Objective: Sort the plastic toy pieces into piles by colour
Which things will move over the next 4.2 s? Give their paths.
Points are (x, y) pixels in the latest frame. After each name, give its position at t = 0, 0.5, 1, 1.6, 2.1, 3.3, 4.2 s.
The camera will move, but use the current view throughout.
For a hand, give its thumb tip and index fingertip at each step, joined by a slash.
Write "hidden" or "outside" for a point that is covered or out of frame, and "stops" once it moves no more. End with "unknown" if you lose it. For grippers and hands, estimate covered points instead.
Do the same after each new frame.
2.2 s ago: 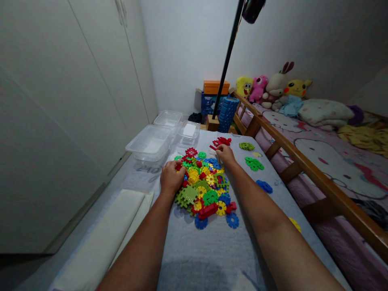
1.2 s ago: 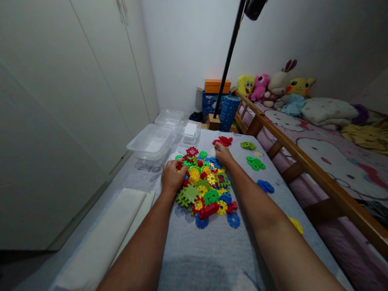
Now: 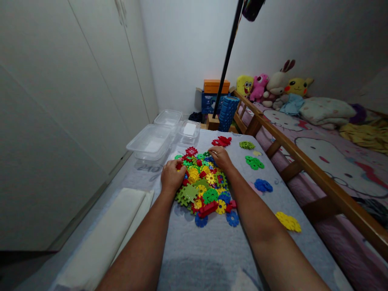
green gear disc: (206, 154) (241, 156) (248, 159) (249, 159) (249, 159) hidden hidden
blue gear disc: hidden (212, 159) (212, 159) (212, 159) (215, 161) (257, 178) hidden
right hand: (210, 152)/(207, 154) (246, 155)/(242, 153) (253, 158)/(250, 156) (215, 164)/(210, 158) (215, 163)/(211, 162) (256, 178)/(254, 176) (231, 171)/(225, 166)

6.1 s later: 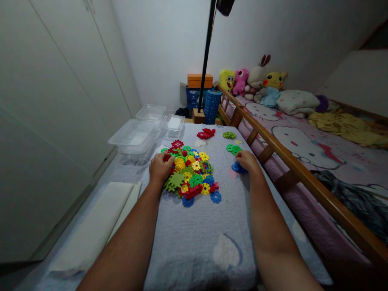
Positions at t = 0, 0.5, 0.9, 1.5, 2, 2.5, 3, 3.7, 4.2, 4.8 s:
yellow gear disc: (204, 157) (204, 157) (205, 158) (206, 159) (216, 155) (245, 176) (250, 187) (250, 188) hidden hidden
olive green gear piece: hidden hidden hidden hidden hidden hidden hidden (208, 166) (215, 161) (233, 139)
right hand: (237, 160)/(234, 159) (209, 162)/(202, 155) (209, 162)/(204, 160) (210, 160)/(207, 160) (219, 154)/(214, 154) (247, 174)/(244, 174) (253, 187)/(249, 186) (207, 173)/(204, 159) (214, 164)/(212, 161) (233, 137)/(237, 135)

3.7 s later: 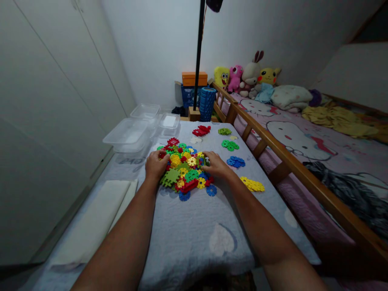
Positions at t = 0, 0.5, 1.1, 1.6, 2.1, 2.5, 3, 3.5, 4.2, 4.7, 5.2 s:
olive green gear piece: (203, 162) (210, 156) (228, 135) (226, 132) (223, 131) (221, 131) (221, 131) hidden hidden hidden hidden
red toothed gear: (173, 141) (173, 141) (173, 141) (173, 141) (173, 141) (173, 141) (173, 142) (180, 139) (186, 129) (185, 130) (190, 126)
right hand: (203, 168)/(200, 155) (209, 159)/(207, 156) (227, 133)/(231, 130) (228, 132)/(230, 128) (227, 131)/(230, 127) (196, 141)/(193, 139) (182, 144)/(176, 142) (186, 141)/(184, 142) (190, 133)/(194, 130) (185, 139)/(182, 137) (191, 136)/(187, 133)

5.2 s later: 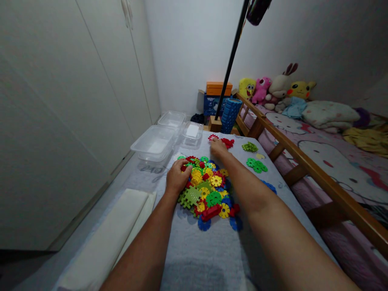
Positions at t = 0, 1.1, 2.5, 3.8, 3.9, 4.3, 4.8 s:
small red piece: hidden (212, 156) (222, 139) hidden hidden hidden hidden
small red peg: hidden (209, 156) (209, 156) (220, 145) stops
right hand: (212, 149)/(209, 145) (210, 158)/(210, 157) (221, 141)/(221, 140) (219, 148)/(217, 145) (219, 148)/(217, 145) (221, 146)/(221, 142) (222, 144)/(219, 143)

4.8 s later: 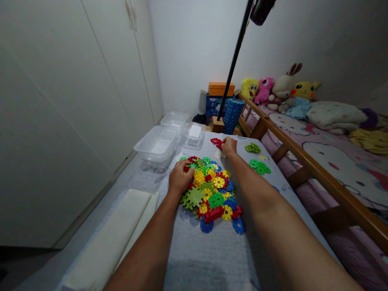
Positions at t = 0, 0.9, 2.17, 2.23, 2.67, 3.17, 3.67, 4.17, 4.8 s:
green gear disc: (206, 160) (207, 160) (254, 163) (256, 163) (256, 163) (256, 163) hidden hidden hidden
yellow gear disc: (226, 174) (226, 174) (226, 174) (226, 174) (226, 174) (230, 174) (235, 174) (272, 202) (284, 223)
right hand: (225, 145)/(222, 144) (212, 162)/(204, 157) unknown

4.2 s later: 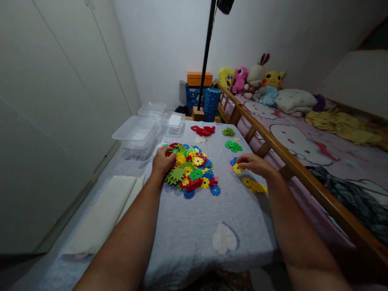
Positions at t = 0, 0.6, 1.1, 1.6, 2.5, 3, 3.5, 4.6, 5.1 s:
yellow gear disc: (238, 168) (248, 183) (248, 182) (248, 182) hidden hidden hidden hidden hidden
red connector peg: (214, 181) (214, 181) (214, 181) (220, 172) (212, 139) (208, 135) hidden hidden hidden
small red peg: hidden hidden hidden hidden hidden hidden (200, 155) (201, 150) (203, 137)
left hand: (175, 153)/(174, 151) (175, 155)/(173, 152) (173, 153)/(172, 152) (175, 161)/(172, 156) (179, 165)/(177, 159) stops
right hand: (239, 166)/(237, 166) (249, 182)/(246, 182) (217, 183)/(213, 180) (220, 177)/(216, 174) (212, 143)/(210, 141) (209, 139)/(207, 136) (207, 141)/(205, 136) (205, 149)/(204, 147) (206, 138)/(206, 136)

